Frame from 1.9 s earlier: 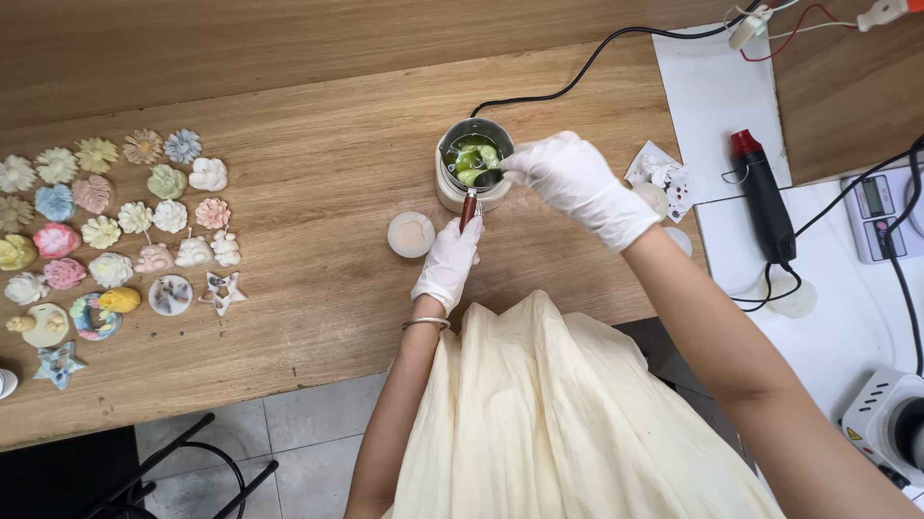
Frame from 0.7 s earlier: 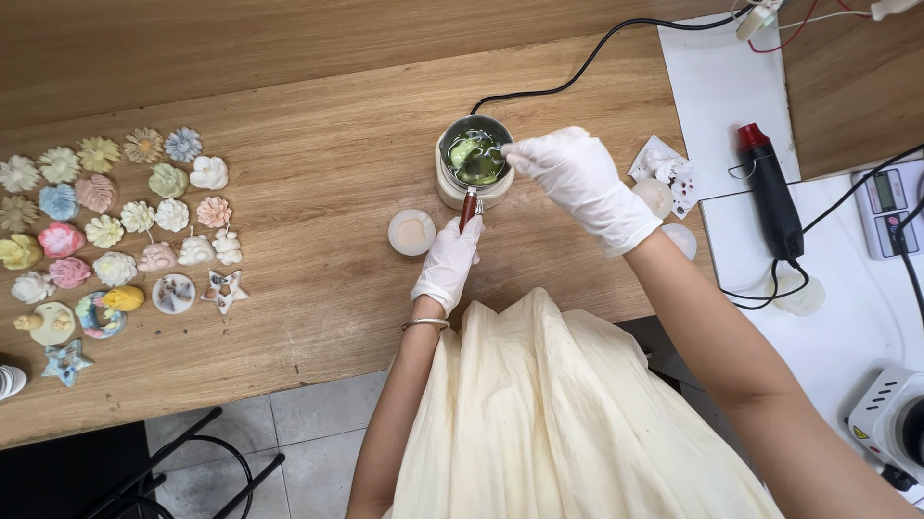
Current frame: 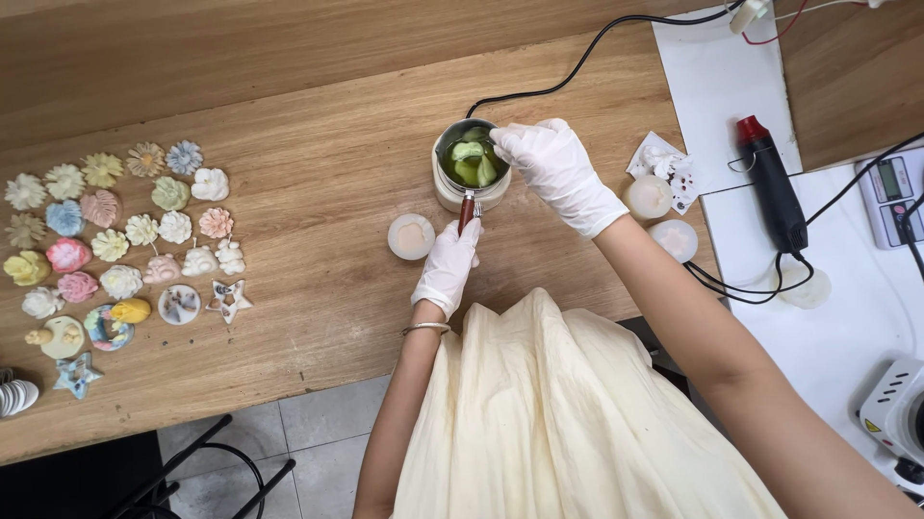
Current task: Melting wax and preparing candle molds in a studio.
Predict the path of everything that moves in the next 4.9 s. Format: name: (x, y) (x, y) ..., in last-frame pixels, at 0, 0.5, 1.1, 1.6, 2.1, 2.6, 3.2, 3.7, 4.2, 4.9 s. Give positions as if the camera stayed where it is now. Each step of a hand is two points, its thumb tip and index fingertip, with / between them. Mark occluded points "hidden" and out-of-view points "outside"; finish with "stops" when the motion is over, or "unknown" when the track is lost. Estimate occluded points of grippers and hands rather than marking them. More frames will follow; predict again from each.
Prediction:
small metal spoon: (485, 138) (497, 169) (486, 136) (492, 162) (487, 131) (492, 151) (488, 137) (494, 142) (487, 169) (488, 144)
right hand: (508, 158)/(494, 137) (517, 176)/(508, 165) (499, 150)/(497, 136) (514, 169)/(506, 156) (501, 144)/(495, 126) (508, 161)/(505, 144) (510, 157)/(495, 135) (506, 152)/(504, 140) (502, 180)/(496, 185) (510, 164)/(501, 154)

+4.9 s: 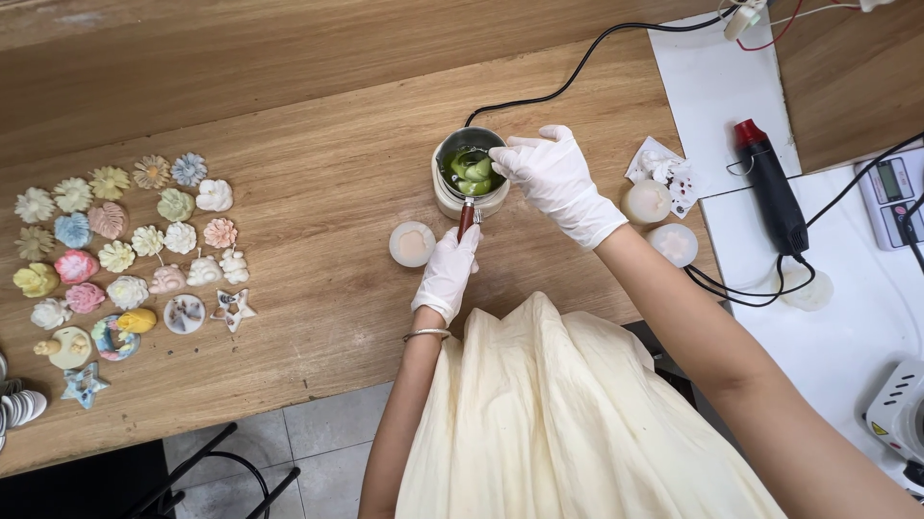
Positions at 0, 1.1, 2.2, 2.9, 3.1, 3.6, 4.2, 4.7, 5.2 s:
small metal spoon: (484, 153) (490, 155) (491, 187) (493, 179) (493, 179) (493, 179) (493, 179) (493, 179) (456, 192)
black heat gun with red nozzle: (771, 189) (771, 189) (771, 189) (771, 189) (771, 189) (757, 165) (763, 176) (768, 155) (666, 145)
metal melting pot with wooden handle: (472, 164) (470, 163) (470, 165) (451, 165) stops
left hand: (476, 229)/(482, 241) (484, 234)/(471, 228) (484, 231)/(480, 236) (459, 239)/(437, 222) (447, 251)/(449, 248) (458, 278)/(460, 282) (473, 271)/(468, 266) (496, 219)/(450, 190) (495, 185)/(483, 180)
right hand: (506, 172)/(497, 162) (503, 167)/(503, 154) (502, 173)/(502, 181) (599, 173)/(588, 168) (712, 180)/(682, 183) (786, 199)/(761, 194) (813, 187)/(801, 179) (864, 133)/(824, 116) (793, 132)/(719, 110)

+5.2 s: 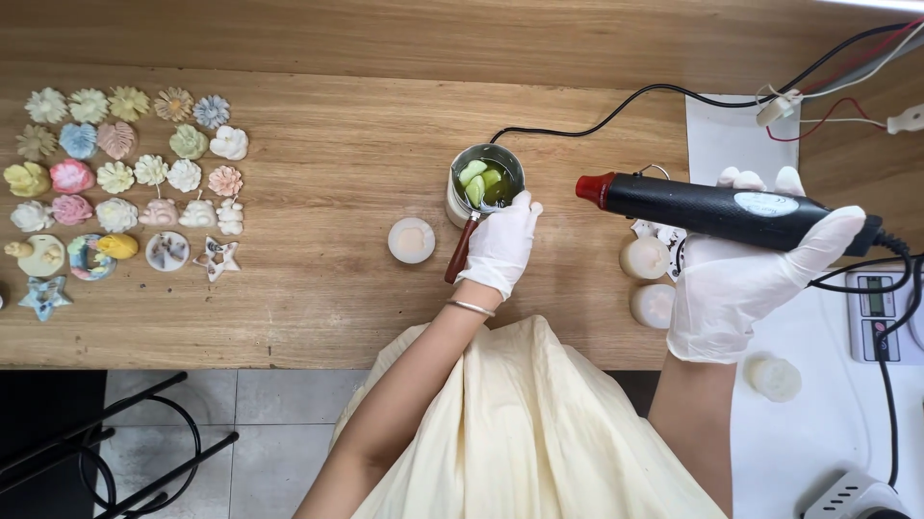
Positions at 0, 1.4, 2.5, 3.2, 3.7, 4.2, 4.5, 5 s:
small metal spoon: (500, 203) (469, 188) stops
black heat gun with red nozzle: (726, 212) (711, 206) (665, 152) (630, 141) stops
left hand: (539, 206)/(527, 199) (461, 162)/(447, 180) (454, 166)/(465, 188) (449, 161)/(463, 185) stops
right hand: (854, 232)/(783, 194) (864, 204)/(764, 177) (730, 126)/(691, 103) (649, 112)/(641, 93) (645, 113)/(638, 97) (652, 112)/(644, 92) stops

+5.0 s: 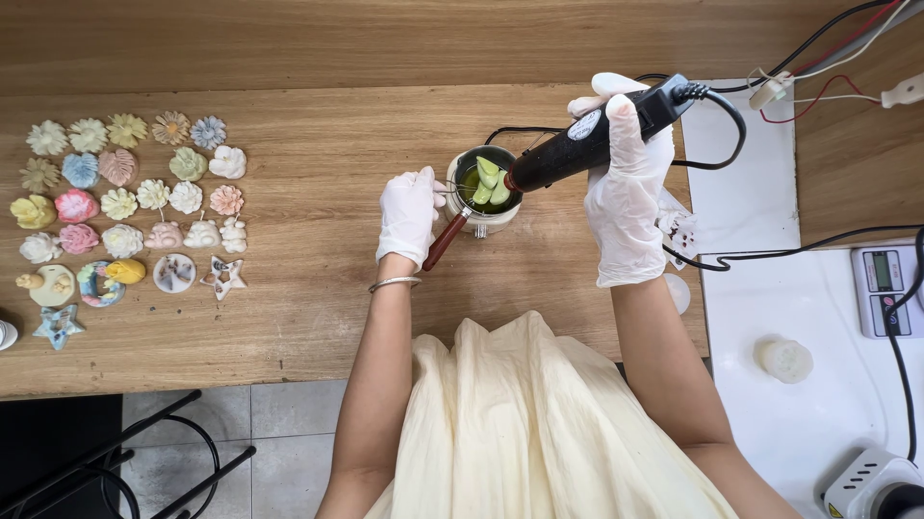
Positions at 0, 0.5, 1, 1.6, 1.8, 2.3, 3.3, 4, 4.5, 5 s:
black heat gun with red nozzle: (596, 137) (597, 137) (599, 135) (600, 134) (600, 134) (598, 134) (598, 135) (598, 134) (589, 122) (587, 119)
right hand: (619, 102)/(608, 86) (621, 101)/(608, 84) (623, 100)/(611, 83) (624, 97)/(613, 80) (625, 97)/(613, 80) (624, 98)/(607, 81) (626, 100)/(609, 84) (628, 97)/(610, 83) (616, 82)/(605, 67) (608, 79)/(600, 65)

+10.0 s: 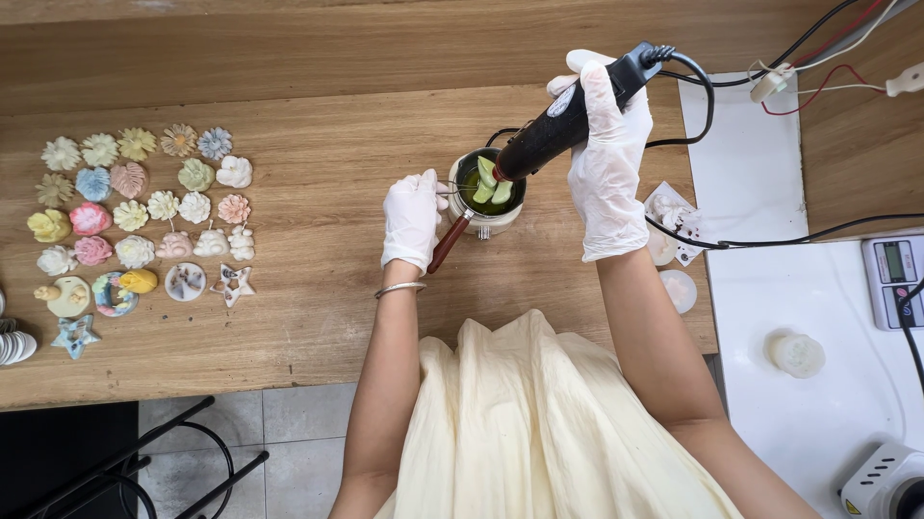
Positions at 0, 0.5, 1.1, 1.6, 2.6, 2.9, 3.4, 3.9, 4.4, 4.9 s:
black heat gun with red nozzle: (575, 115) (579, 117) (586, 119) (585, 122) (578, 116) (576, 116) (576, 112) (573, 91) (561, 85) (559, 84)
right hand: (591, 69)/(580, 61) (599, 68)/(588, 62) (607, 70)/(597, 65) (604, 73)/(594, 67) (599, 70)/(587, 63) (597, 72)/(585, 63) (598, 69)/(586, 60) (589, 40)/(581, 32) (571, 27)/(571, 28) (569, 24)/(566, 29)

